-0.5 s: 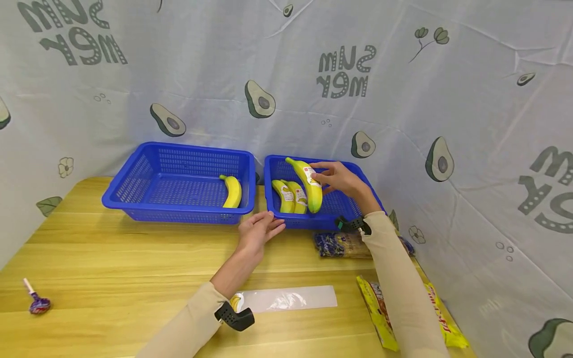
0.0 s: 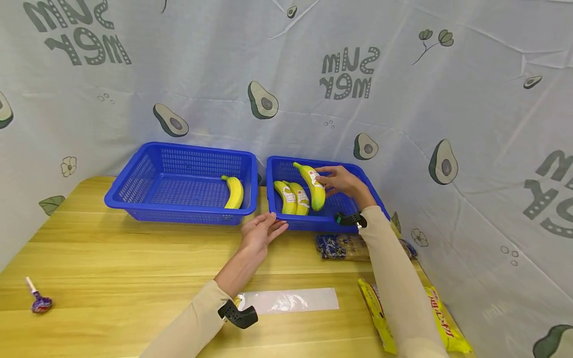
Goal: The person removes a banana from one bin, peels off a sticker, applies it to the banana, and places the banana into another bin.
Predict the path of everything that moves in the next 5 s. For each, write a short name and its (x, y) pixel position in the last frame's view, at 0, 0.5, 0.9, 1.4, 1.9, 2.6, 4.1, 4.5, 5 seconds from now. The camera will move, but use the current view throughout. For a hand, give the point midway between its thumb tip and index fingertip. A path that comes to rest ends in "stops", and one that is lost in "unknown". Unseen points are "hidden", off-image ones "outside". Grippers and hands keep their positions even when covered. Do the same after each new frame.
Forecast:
yellow banana with sticker: (313, 183) (315, 188) (314, 193) (314, 195) stops
yellow banana: (235, 191) (235, 191) (235, 191) (235, 191) (235, 191) (235, 191) (234, 194) (222, 189) (211, 188)
left hand: (286, 215) (286, 215) (286, 214) (286, 214) (286, 214) (278, 222) (221, 223) (217, 221) (209, 220)
right hand: (325, 175) (327, 181) (326, 187) (325, 192) (325, 194) (327, 179) (237, 185) (221, 185) (212, 188)

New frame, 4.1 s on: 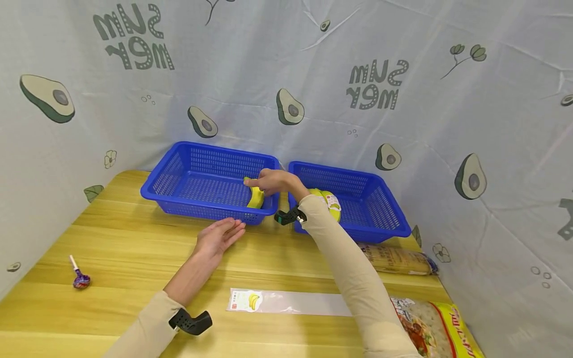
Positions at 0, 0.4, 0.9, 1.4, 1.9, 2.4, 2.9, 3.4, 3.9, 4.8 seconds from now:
yellow banana: (257, 195) (245, 189) (235, 187) (239, 184) (238, 184) (238, 184) (238, 184) (238, 184) (240, 181) (248, 171)
left hand: (243, 221) (240, 219) (233, 217) (201, 216) (153, 200) (154, 193) stops
right hand: (260, 186) (245, 185) (237, 187) (250, 185) (253, 167) (251, 172) (251, 177) (251, 184) (253, 180) (264, 171)

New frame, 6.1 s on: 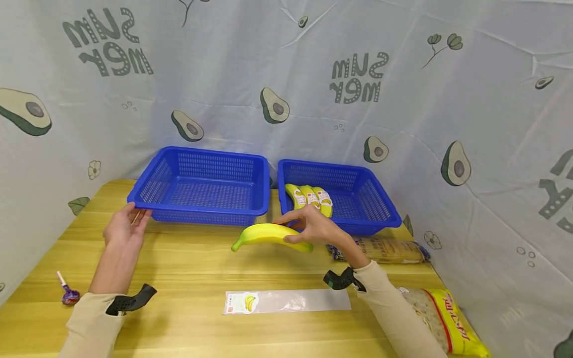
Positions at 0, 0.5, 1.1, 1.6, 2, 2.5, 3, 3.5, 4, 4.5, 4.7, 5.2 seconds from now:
yellow banana: (272, 234) (274, 246) (274, 253) (274, 249) stops
banana label sticker: (243, 302) (243, 302) (243, 302) (243, 302) (243, 302) (241, 304) (242, 306) (249, 306) (267, 282) (275, 271) stops
glossy sticker backing strip: (287, 300) (287, 300) (287, 300) (287, 300) (287, 300) (286, 302) (287, 305) (292, 307) (304, 283) (299, 274) stops
right hand: (288, 232) (290, 246) (289, 251) (289, 249) (289, 247) (289, 244) (290, 242) (284, 244) (272, 268) (276, 264) stops

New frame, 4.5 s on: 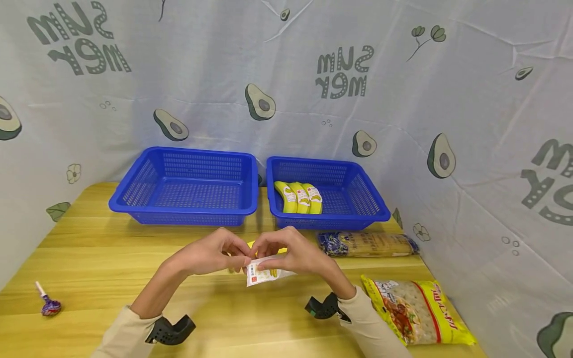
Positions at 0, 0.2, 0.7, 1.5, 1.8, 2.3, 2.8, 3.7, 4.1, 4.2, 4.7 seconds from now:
banana label sticker: (264, 271) (264, 267) (264, 267) (264, 268) (265, 269) (266, 270) (268, 272) (275, 258) (272, 253) (272, 249) (270, 244)
glossy sticker backing strip: (289, 272) (288, 270) (290, 272) (292, 274) (292, 274) (299, 275) (302, 278) (296, 316) stops
left hand: (260, 269) (256, 266) (259, 263) (260, 267) (261, 267) (261, 266) (259, 270) (264, 271) (270, 252) (270, 249) (268, 244)
right hand: (264, 265) (265, 261) (263, 262) (265, 264) (267, 265) (273, 266) (277, 265) (282, 253) (281, 247) (283, 244) (286, 239)

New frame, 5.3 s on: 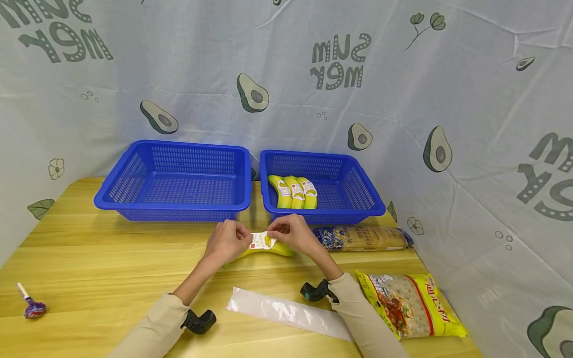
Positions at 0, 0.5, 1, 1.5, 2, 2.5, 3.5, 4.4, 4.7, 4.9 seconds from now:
yellow banana: (261, 245) (261, 245) (259, 245) (259, 243) (260, 243) (261, 246) (266, 251) (305, 228) (309, 205) (309, 193)
banana label sticker: (262, 241) (261, 242) (260, 242) (258, 241) (260, 243) (260, 245) (266, 251) (309, 226) (311, 204) (313, 194)
left hand: (259, 241) (258, 242) (262, 240) (266, 242) (262, 244) (250, 256) (261, 252) (280, 230) (280, 214) (279, 210)
right hand: (277, 235) (277, 237) (271, 238) (272, 241) (278, 242) (279, 248) (269, 247) (308, 214) (314, 191) (315, 180)

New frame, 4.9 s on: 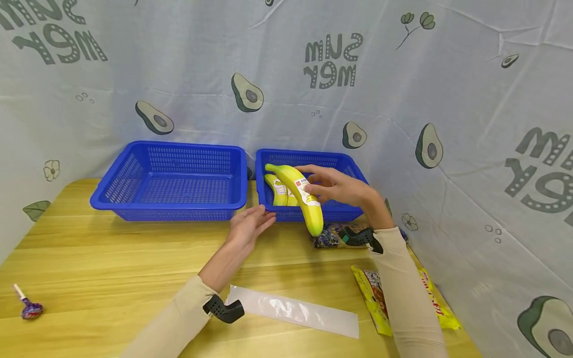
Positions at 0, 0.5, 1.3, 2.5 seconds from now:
yellow banana: (303, 191) (307, 173) (309, 173) (317, 187)
banana label sticker: (307, 192) (310, 173) (312, 173) (319, 185)
right hand: (309, 178) (315, 162) (319, 165) (327, 180)

